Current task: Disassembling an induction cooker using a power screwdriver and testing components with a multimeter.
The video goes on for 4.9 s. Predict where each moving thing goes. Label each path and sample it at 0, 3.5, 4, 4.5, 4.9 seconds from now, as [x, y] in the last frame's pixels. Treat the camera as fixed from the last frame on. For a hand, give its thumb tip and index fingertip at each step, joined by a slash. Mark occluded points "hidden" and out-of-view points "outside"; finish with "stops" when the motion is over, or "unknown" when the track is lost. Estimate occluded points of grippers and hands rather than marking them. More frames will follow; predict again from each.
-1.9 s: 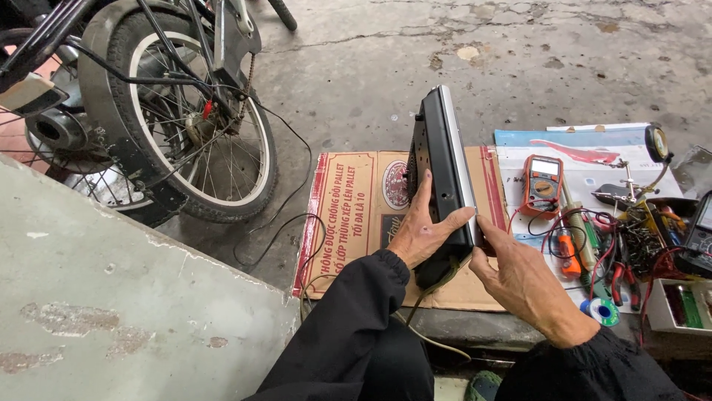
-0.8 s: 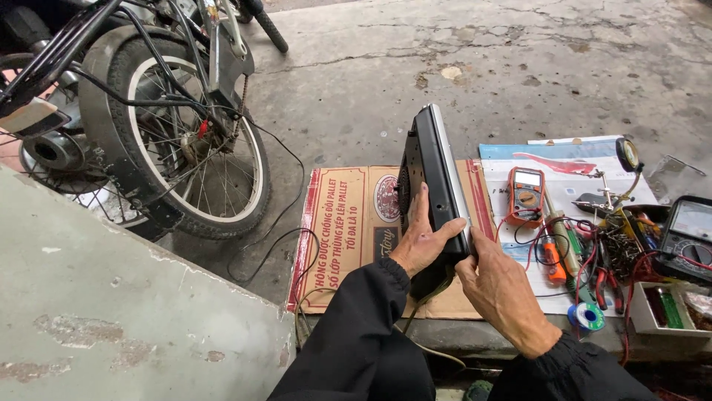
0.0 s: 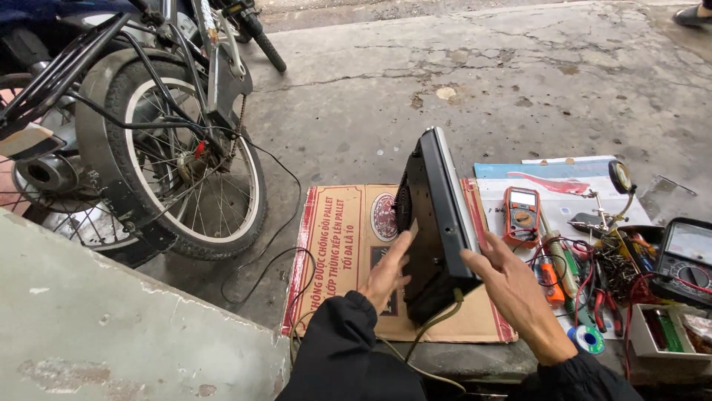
black induction cooker: [437, 223] [409, 268] stops
yellow and black power screwdriver: hidden hidden hidden [628, 217] [510, 205]

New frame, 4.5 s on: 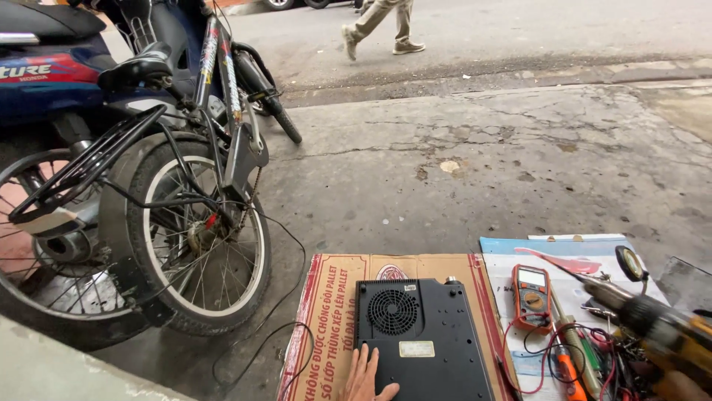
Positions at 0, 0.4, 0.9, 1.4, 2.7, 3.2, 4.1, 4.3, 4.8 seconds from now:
yellow and black power screwdriver: [662, 329] [526, 301] [513, 312] [520, 309] [503, 311] [494, 312] [410, 310] [398, 314] [386, 317]
right hand: [623, 355]/[627, 353] [507, 322]/[513, 322] [499, 331]/[511, 336] [508, 335]/[527, 328] [493, 333]/[497, 323] [483, 336]/[490, 323] [407, 338]/[415, 336] [397, 343]/[408, 340] [387, 343]/[402, 343]

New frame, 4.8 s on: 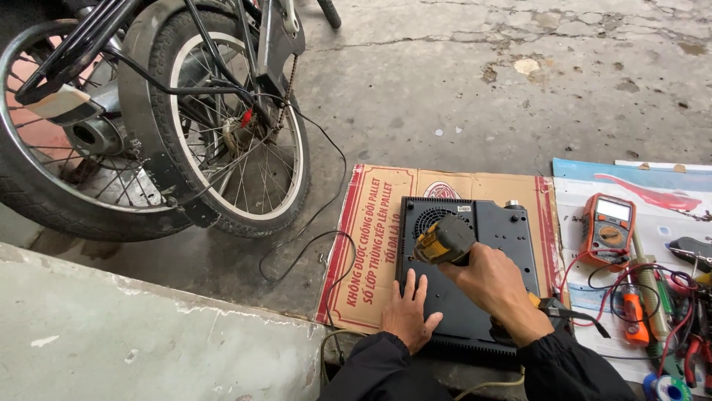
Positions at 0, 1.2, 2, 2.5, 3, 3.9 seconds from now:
yellow and black power screwdriver: [445, 242] [412, 244] [403, 237] [405, 236] [405, 236] [437, 230]
right hand: [444, 269]/[459, 270] [432, 275]/[421, 266] [424, 270]/[425, 265] [426, 270]/[424, 262] [425, 271]/[421, 259] [432, 267]/[437, 253]

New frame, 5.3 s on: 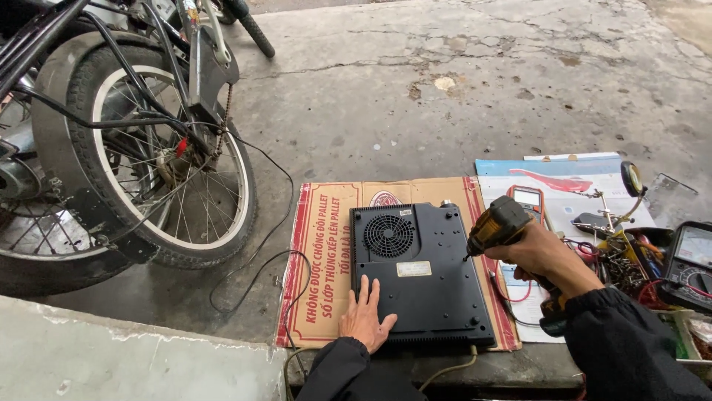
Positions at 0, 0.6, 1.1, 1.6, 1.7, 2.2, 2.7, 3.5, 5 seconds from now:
yellow and black power screwdriver: [498, 225] [487, 223] [476, 219] [483, 219] [484, 218] [484, 216] [485, 217] [483, 219] [495, 221]
right hand: [490, 256]/[496, 241] [487, 256]/[488, 241] [480, 253]/[478, 243] [483, 252]/[483, 243] [483, 251]/[483, 243] [483, 249]/[483, 240] [484, 250]/[484, 242] [481, 253]/[486, 245] [490, 255]/[494, 245]

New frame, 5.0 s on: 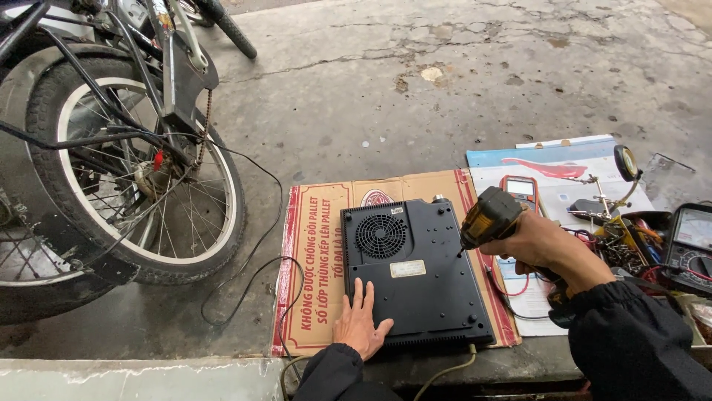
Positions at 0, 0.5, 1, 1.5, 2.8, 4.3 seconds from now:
left hand: [387, 323]/[369, 284] [388, 323]/[370, 284] [391, 306]/[375, 299] [455, 258]/[455, 252] [456, 261]/[454, 260] [457, 264]/[451, 244]

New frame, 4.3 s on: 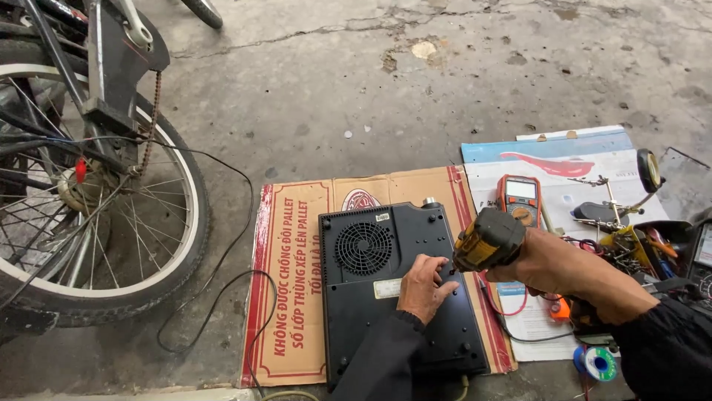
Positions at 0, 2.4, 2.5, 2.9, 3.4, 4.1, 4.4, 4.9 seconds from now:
yellow and black power screwdriver: [488, 241] hidden outside outside outside stops
left hand: [452, 287]/[446, 264] [533, 357]/[528, 345] [488, 351]/[483, 331] [447, 362]/[416, 309] [436, 365]/[414, 308] [431, 367]/[406, 308] stops

